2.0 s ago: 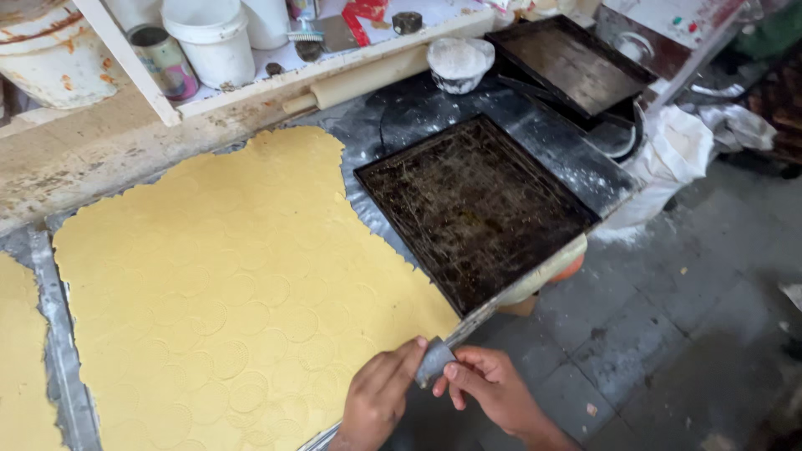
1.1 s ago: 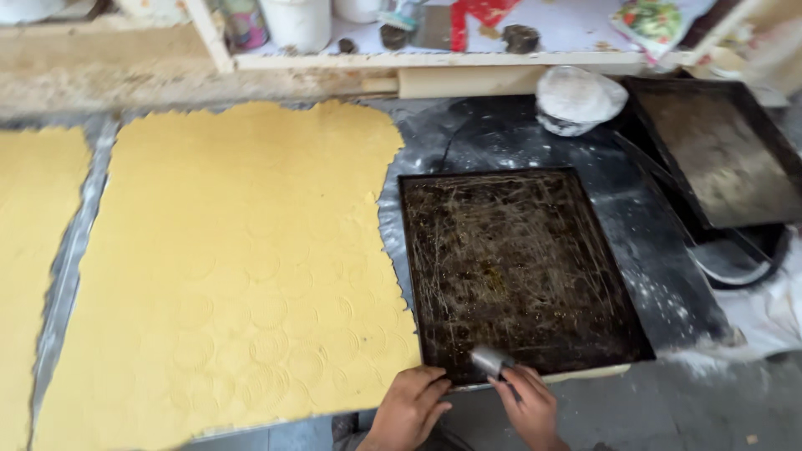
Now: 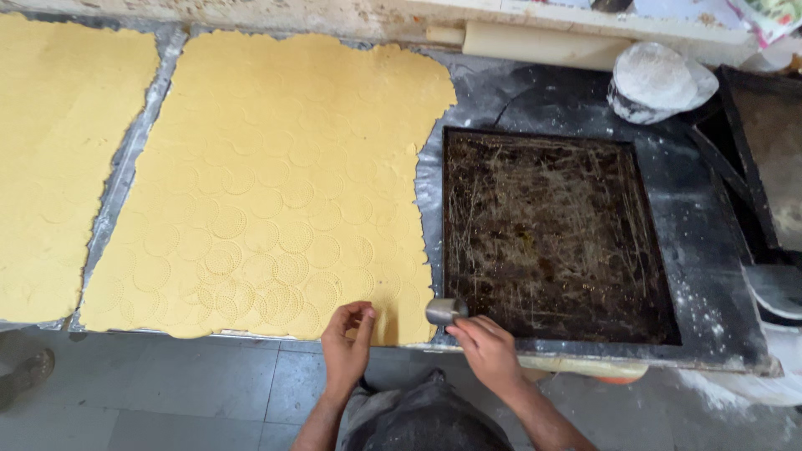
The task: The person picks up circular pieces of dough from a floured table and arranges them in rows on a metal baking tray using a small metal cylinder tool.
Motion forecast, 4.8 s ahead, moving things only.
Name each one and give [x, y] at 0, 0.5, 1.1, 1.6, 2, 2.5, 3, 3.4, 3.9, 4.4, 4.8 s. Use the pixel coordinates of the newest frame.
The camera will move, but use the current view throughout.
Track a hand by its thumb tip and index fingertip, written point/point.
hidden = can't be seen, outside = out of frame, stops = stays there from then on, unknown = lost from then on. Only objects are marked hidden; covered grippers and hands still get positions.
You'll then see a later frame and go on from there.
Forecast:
small metal cylinder cutter: [445, 311] [423, 327] [456, 305] [493, 313] [455, 288] [427, 304] [424, 301] [491, 300] [501, 293] [488, 286] [409, 278]
left hand: [372, 313]/[369, 308] [367, 319]/[369, 312] [393, 321]/[393, 312] [414, 326]/[412, 316] [382, 325]/[380, 317] [372, 319]/[370, 311] [370, 317]/[368, 310] [425, 318]/[423, 303] [465, 330]/[470, 301] [458, 330]/[459, 305] [317, 303]/[308, 296]
right hand: [453, 332]/[452, 323] [426, 349]/[428, 341] [472, 307]/[462, 312] [494, 330]/[499, 322] [449, 321]/[460, 292] [429, 325]/[432, 317] [437, 302]/[433, 305] [500, 321]/[496, 313] [501, 318]/[512, 299] [490, 303]/[495, 293] [416, 295]/[415, 289]

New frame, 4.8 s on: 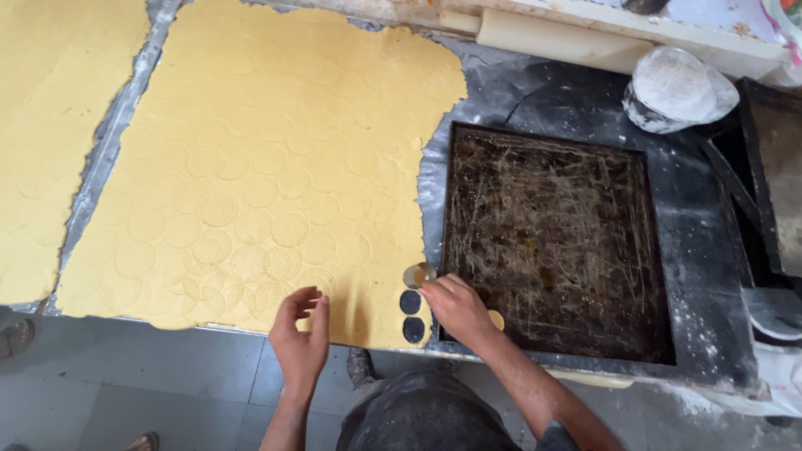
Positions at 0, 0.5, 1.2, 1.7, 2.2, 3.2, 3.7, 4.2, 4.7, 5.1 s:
small metal cylinder cutter: [419, 277] [448, 272] [546, 316] [545, 319] [547, 320] [532, 301] [460, 276] [421, 240] [522, 273] [577, 337]
round yellow dough piece: hidden [436, 279] hidden hidden hidden [529, 326] stops
round yellow dough piece: hidden hidden hidden hidden hidden hidden hidden hidden [505, 274] [556, 327]
left hand: [323, 297]/[315, 289] [399, 299]/[392, 287] [493, 344]/[505, 311] [495, 342]/[503, 317] [497, 333]/[506, 313] [498, 336]/[508, 312] [432, 307]/[424, 288] [381, 307]/[374, 289] [446, 303]/[445, 282] [529, 340]/[541, 311]
right hand: [424, 295]/[425, 289] [462, 270]/[453, 275] [556, 334]/[548, 330] [544, 336]/[548, 328] [550, 336]/[557, 329] [519, 333]/[539, 311] [465, 294]/[468, 285] [417, 253]/[423, 256] [540, 279]/[528, 280] [579, 354]/[590, 349]

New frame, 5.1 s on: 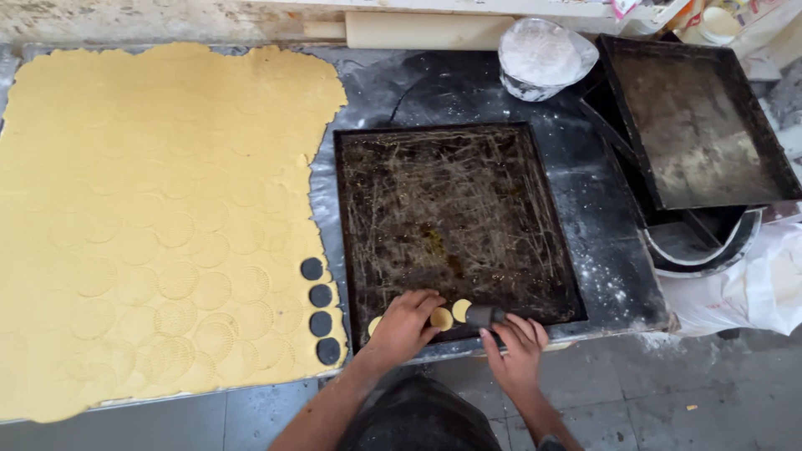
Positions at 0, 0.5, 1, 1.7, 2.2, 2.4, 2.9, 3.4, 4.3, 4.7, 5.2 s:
small metal cylinder cutter: [482, 316] [461, 288] [375, 266] [316, 236] [466, 276] [499, 307] [476, 293] [429, 265] [309, 217] [385, 256] [409, 246]
left hand: [436, 331]/[442, 299] [443, 330]/[446, 304] [360, 299]/[350, 282] [261, 298]/[254, 283] [375, 299]/[373, 279] [433, 309]/[433, 288] [447, 333]/[449, 307] [419, 314]/[411, 293] [258, 285]/[249, 271] [306, 286]/[300, 269] [376, 306]/[372, 279]
right hand: [487, 331]/[496, 323] [459, 322]/[474, 294] [385, 283]/[389, 274] [321, 237]/[320, 243] [472, 289]/[465, 284] [499, 325]/[506, 316] [480, 323]/[491, 300] [441, 283]/[444, 275] [311, 216]/[317, 224] [392, 274]/[391, 270] [414, 268]/[416, 262]

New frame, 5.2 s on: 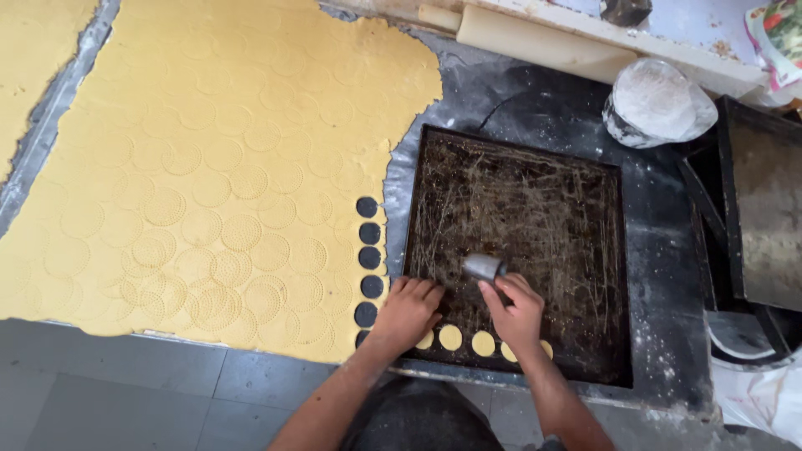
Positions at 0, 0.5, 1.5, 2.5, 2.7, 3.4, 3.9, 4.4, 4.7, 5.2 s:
small metal cylinder cutter: [484, 267] [395, 196] [467, 308] [468, 282] [469, 285] [410, 223] [390, 161] [422, 178] [501, 273] [501, 276]
round yellow dough piece: hidden hidden hidden hidden hidden hidden hidden [408, 181] [425, 208] [456, 257]
left hand: [436, 317]/[439, 289] [437, 319]/[442, 304] [427, 298]/[429, 276] [441, 315]/[448, 293] [442, 314]/[447, 294] [371, 272]/[380, 263] [363, 266]/[363, 254] [371, 267]/[373, 258] [433, 286]/[429, 267] [465, 318]/[467, 286]
right hand: [483, 290]/[486, 284] [395, 208]/[399, 204] [469, 321]/[476, 315] [468, 314]/[476, 289] [470, 311]/[475, 293] [416, 238]/[413, 231] [387, 173]/[392, 173] [437, 174]/[429, 180] [502, 293]/[500, 286] [485, 313]/[501, 286]

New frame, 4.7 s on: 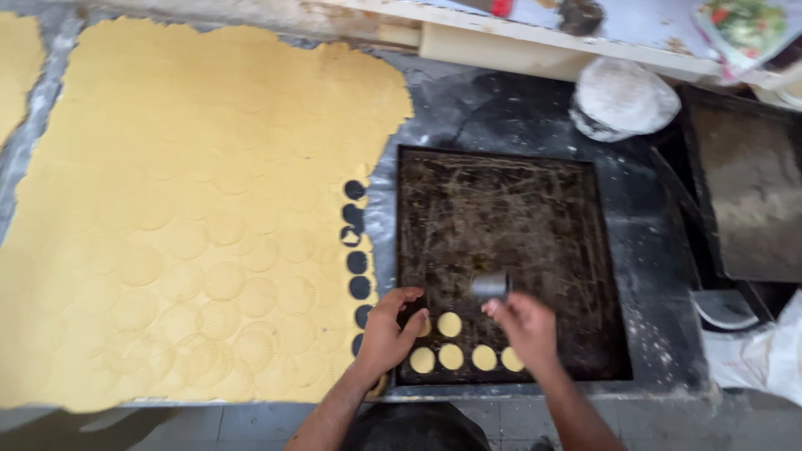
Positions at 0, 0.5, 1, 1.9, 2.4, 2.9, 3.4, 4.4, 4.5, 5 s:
small metal cylinder cutter: [490, 287] [491, 289] [476, 283] [366, 166] [422, 249] [442, 258] [375, 166] [424, 228] [422, 263] [449, 231]
round yellow dough piece: [406, 232] [443, 278] [483, 327] [472, 329] stops
left hand: [423, 312]/[417, 293] [459, 337]/[458, 305] [460, 332]/[457, 305] [334, 280]/[324, 257] [365, 281]/[360, 263] [415, 312]/[416, 291] [415, 299]/[419, 298] [375, 248]/[376, 235] [381, 249]/[382, 235] [421, 277]/[418, 253]
right hand: [493, 307]/[490, 299] [479, 329]/[492, 299] [477, 306]/[479, 293] [371, 177]/[373, 181] [430, 270]/[435, 267] [442, 276]/[448, 267] [376, 177]/[382, 178] [434, 249]/[433, 244] [428, 278]/[433, 272] [452, 247]/[453, 237]

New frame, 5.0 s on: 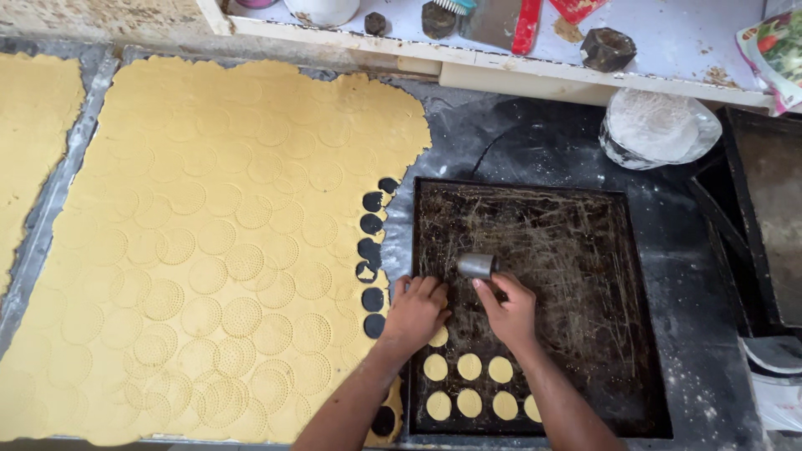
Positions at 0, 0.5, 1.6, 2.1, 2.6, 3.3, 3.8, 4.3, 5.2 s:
small metal cylinder cutter: [476, 266] [405, 170] [464, 274] [433, 170] [422, 152] [476, 238] [424, 139] [449, 140] [510, 280]
left hand: [447, 313]/[444, 287] [452, 295]/[452, 287] [389, 270]/[392, 257] [404, 280]/[405, 266] [399, 278]/[398, 265] [420, 288]/[418, 273] [423, 318]/[421, 299] [415, 310]/[412, 296] [447, 278]/[442, 257]
right hand: [480, 283]/[481, 271] [405, 182]/[409, 178] [464, 288]/[468, 281] [434, 181]/[435, 178] [426, 147]/[426, 153] [471, 257]/[477, 247] [423, 147]/[427, 145] [459, 133]/[454, 140] [510, 296]/[514, 288]

